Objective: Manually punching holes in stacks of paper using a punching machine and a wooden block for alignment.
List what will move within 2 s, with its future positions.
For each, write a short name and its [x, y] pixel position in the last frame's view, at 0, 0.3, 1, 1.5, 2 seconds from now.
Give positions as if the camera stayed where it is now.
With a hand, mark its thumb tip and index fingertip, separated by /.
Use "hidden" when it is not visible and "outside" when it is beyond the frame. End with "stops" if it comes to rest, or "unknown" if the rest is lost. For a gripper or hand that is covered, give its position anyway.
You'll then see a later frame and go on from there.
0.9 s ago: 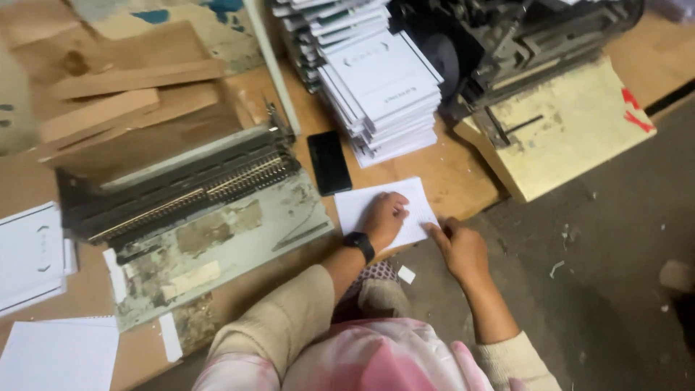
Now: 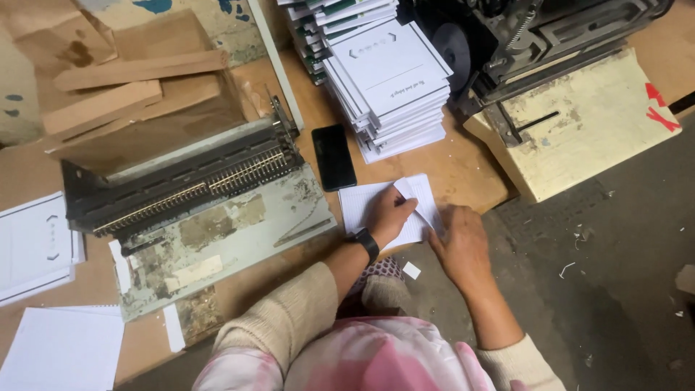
thin bunch of white lined sheets: [393, 211] [390, 214] [253, 225] [224, 236] [204, 248]
left hand: [415, 202]/[407, 205] [404, 211]/[399, 199] [197, 251]/[192, 243] [176, 265]/[166, 259] [158, 270]/[144, 264]
right hand: [429, 233]/[444, 220] [431, 214]/[433, 204] [294, 208]/[296, 194] [270, 229]/[268, 208] [254, 235]/[260, 221]

